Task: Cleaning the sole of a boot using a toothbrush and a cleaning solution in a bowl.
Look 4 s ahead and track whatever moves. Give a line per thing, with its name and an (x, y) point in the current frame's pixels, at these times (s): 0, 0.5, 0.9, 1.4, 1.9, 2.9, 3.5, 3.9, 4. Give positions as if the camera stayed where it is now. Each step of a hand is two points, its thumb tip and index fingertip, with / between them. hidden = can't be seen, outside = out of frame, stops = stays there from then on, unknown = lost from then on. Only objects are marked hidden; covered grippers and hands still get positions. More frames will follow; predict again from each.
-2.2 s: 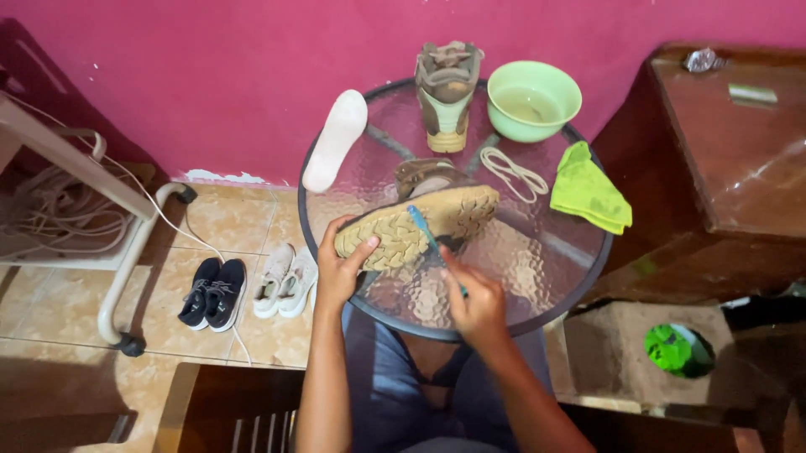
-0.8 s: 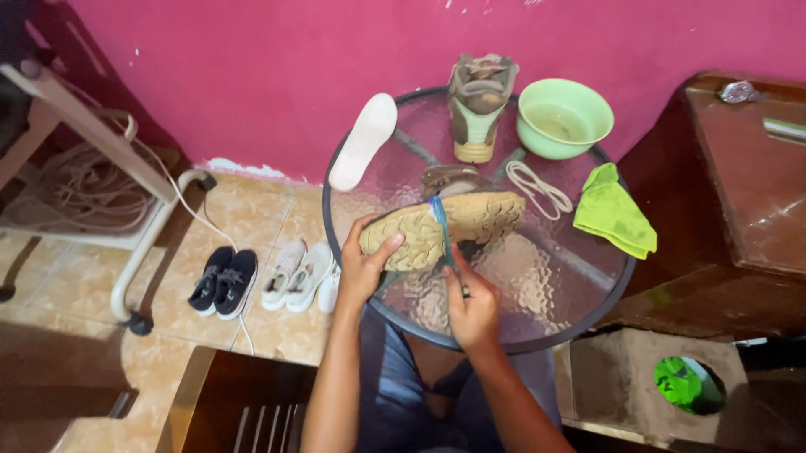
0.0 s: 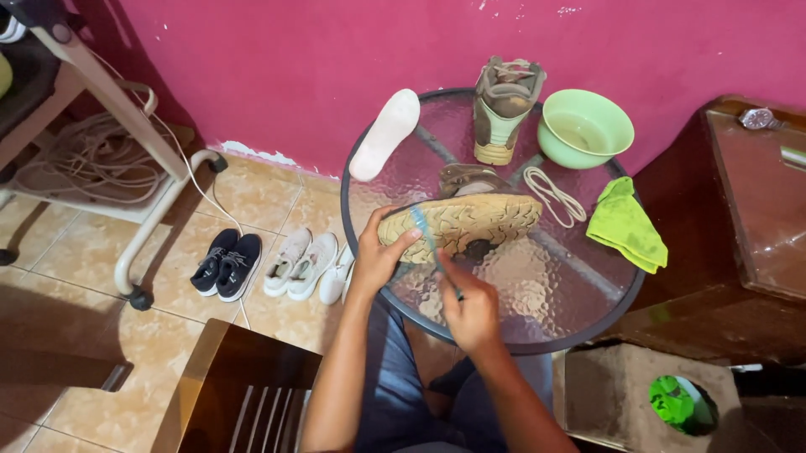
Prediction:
blue toothbrush: (433, 245) (419, 254) (411, 258) (425, 252) (488, 247) (525, 248) (514, 255) (536, 248) (484, 263)
left hand: (418, 231)/(398, 204) (430, 242)/(403, 212) (430, 242)/(401, 213) (428, 243)/(400, 211) (424, 238)/(396, 206) (422, 256)/(402, 210) (422, 258)/(402, 218) stops
right hand: (438, 278)/(436, 255) (430, 286)/(425, 261) (429, 291)/(417, 260) (437, 278)/(433, 254) (489, 280)/(493, 255) (530, 285)/(527, 262) (522, 287)/(519, 277) (530, 284)/(526, 271) (495, 293)/(493, 282)

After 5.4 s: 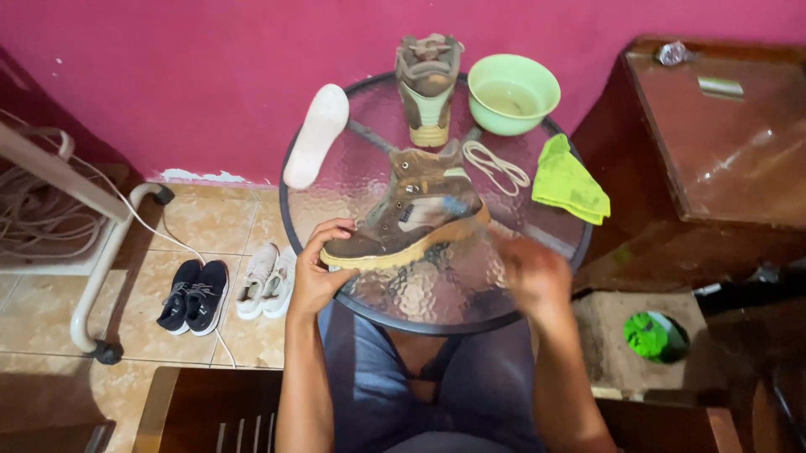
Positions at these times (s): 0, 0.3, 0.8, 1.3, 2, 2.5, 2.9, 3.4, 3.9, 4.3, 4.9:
brown hiking boot: (413, 215) (414, 217) (411, 214) (416, 215) (412, 203) (390, 191) (401, 200) (400, 201) (399, 197) (399, 200) (392, 193)
blue toothbrush: (474, 223) (464, 224) (466, 212) (477, 196) (479, 181) (453, 156) (433, 187) (444, 175) (461, 155) (439, 174) (434, 161)
left hand: (368, 266)/(348, 235) (368, 270)/(349, 238) (377, 280)/(350, 237) (379, 271)/(352, 232) (359, 227)/(325, 205) (340, 215)/(309, 194) (353, 226)/(323, 204) (348, 224)/(322, 207) (344, 218)/(321, 204) (347, 223)/(321, 207) (350, 227)/(320, 212)
right hand: (500, 258)/(496, 250) (504, 245)/(498, 240) (506, 240)/(501, 231) (501, 228)/(490, 207) (491, 198)/(488, 185) (469, 154)/(486, 173) (446, 187)/(470, 192) (452, 178)/(465, 182) (478, 157)/(482, 169) (451, 170)/(478, 187) (449, 163)/(460, 170)

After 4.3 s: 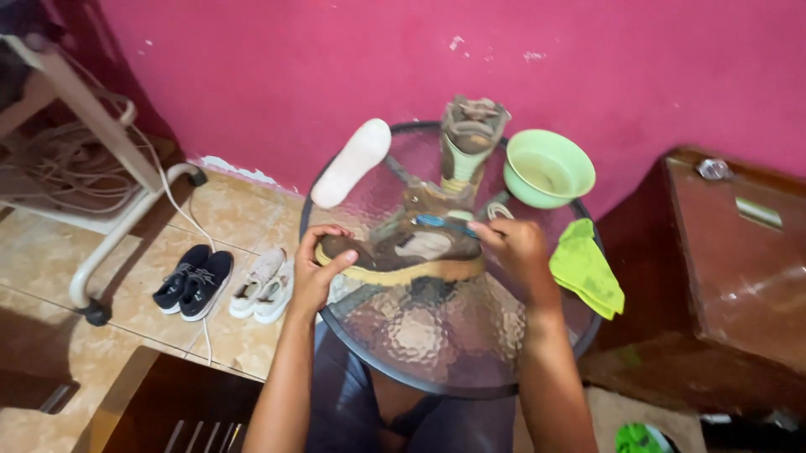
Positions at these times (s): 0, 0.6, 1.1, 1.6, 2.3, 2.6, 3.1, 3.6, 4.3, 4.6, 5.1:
brown hiking boot: (411, 243) (405, 235) (418, 232) (424, 233) (423, 221) (418, 219) (419, 220) (421, 219) (420, 215) (421, 216) (422, 222)
blue toothbrush: (456, 226) (454, 212) (450, 220) (453, 229) (440, 234) (424, 241) (430, 237) (440, 232) (450, 234) (455, 228) (449, 242)
left hand: (355, 253)/(334, 232) (357, 258)/(332, 236) (381, 266)/(358, 225) (393, 283)/(366, 228) (389, 270)/(355, 219) (389, 269)/(353, 222) (391, 276)/(355, 217) (392, 276)/(358, 218) (391, 273)/(360, 222) stops
right hand: (468, 225)/(490, 248) (468, 218)/(477, 226) (462, 220)/(473, 230) (464, 227)/(482, 237) (452, 243)/(462, 250) (434, 253)/(448, 255) (443, 247)/(455, 250) (450, 242)/(461, 245) (464, 240)/(471, 243) stops

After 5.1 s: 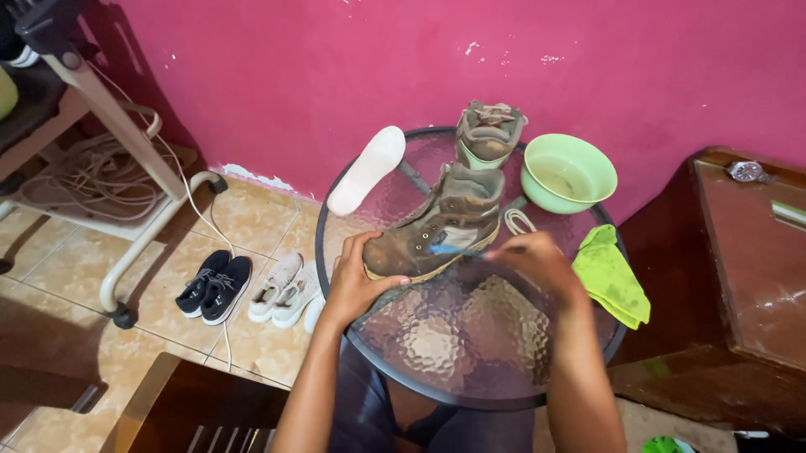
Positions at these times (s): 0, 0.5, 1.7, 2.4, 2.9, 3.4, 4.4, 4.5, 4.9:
blue toothbrush: (467, 253) (458, 240) (472, 235) (454, 239) (461, 247) (448, 265) (464, 260) (445, 262) (457, 259)
right hand: (486, 255)/(490, 255) (471, 249)/(475, 253) (486, 243)/(494, 247) (465, 250)/(471, 252) (473, 258)/(482, 259) (459, 269)/(466, 270) (487, 265)/(492, 266) (462, 269)/(471, 271) (473, 261)/(481, 263)

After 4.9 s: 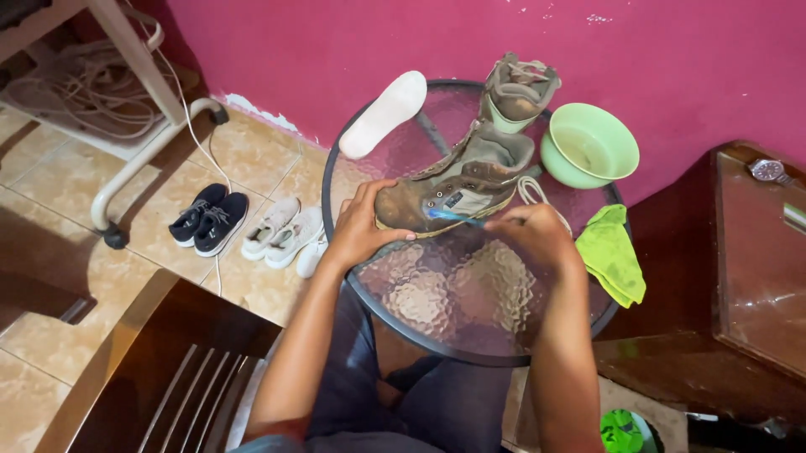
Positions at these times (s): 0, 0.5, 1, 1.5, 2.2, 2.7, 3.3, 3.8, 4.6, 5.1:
blue toothbrush: (465, 219) (451, 212) (457, 207) (470, 213) (472, 202) (461, 219) (464, 209) (461, 201) (473, 195) (449, 223)
right hand: (481, 223)/(488, 227) (462, 222)/(473, 227) (471, 215)/(482, 218) (482, 223)/(492, 228) (480, 212)/(486, 215) (471, 228)/(478, 230) (470, 219)/(484, 225) (471, 214)/(486, 220) (484, 205)/(496, 209) (464, 230)/(470, 234)

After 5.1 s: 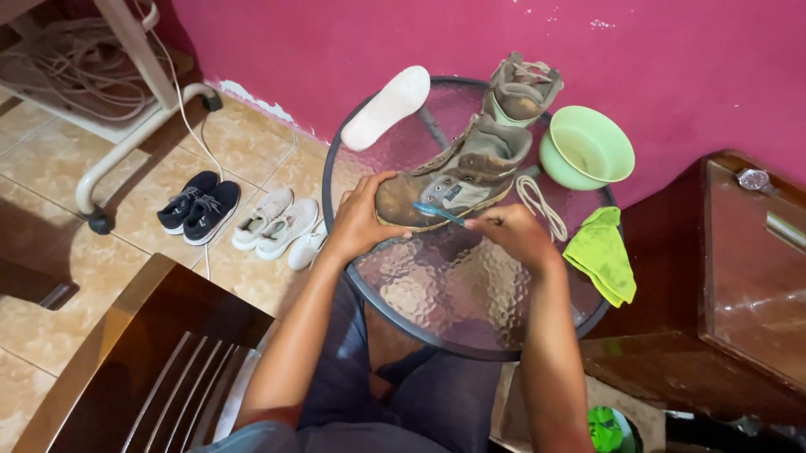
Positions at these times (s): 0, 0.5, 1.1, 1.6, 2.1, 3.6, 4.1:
blue toothbrush: (450, 216) (477, 209) (441, 207) (441, 227) (425, 205) stops
left hand: (409, 239)/(395, 173) (410, 236)/(394, 170) (412, 238)/(392, 163) (411, 240)/(386, 158) (418, 236)/(371, 149) stops
right hand: (464, 224)/(469, 228) (489, 218)/(498, 222) (453, 221)/(467, 224) (461, 240)/(475, 254) (432, 222)/(440, 230) (446, 224)/(458, 234) (445, 219)/(467, 236)

